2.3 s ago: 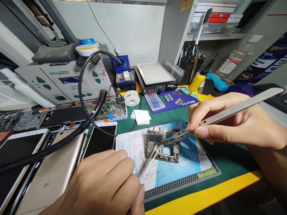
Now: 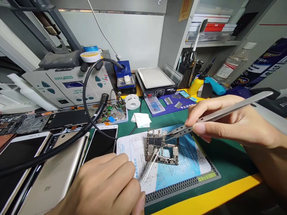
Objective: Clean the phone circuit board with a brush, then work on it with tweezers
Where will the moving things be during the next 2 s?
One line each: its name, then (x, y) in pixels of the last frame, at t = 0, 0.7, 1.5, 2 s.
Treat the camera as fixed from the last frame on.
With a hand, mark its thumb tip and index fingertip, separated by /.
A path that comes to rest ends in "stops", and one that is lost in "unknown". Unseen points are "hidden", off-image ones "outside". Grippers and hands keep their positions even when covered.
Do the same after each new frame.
curved metal tweezers with holes: (217, 114) (203, 105) (204, 111) (206, 112)
right hand: (192, 132)/(190, 129) (193, 113)/(185, 109) (188, 123)/(185, 120) (188, 124)/(185, 120)

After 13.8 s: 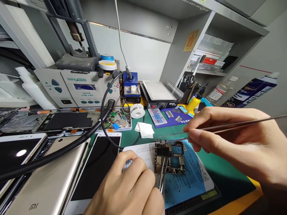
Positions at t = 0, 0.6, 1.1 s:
curved metal tweezers with holes: (226, 125) (233, 126) (235, 128)
right hand: (189, 132)/(191, 139) (189, 134)/(190, 140) (183, 142)/(183, 141)

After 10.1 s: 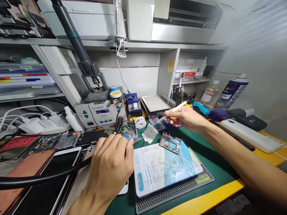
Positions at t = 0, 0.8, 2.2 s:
curved metal tweezers with holes: (172, 112) (201, 108) (206, 111)
straight metal tweezers: (135, 140) (144, 133) (161, 131)
phone circuit board: (170, 143) (170, 143) (166, 147)
white cleaning wipe: (150, 134) (183, 116) (185, 127)
left hand: (130, 142)/(127, 155) (143, 137)/(144, 138) (168, 139)/(161, 142)
right hand: (164, 114)/(166, 119) (201, 104)/(202, 105) (203, 110)/(200, 114)

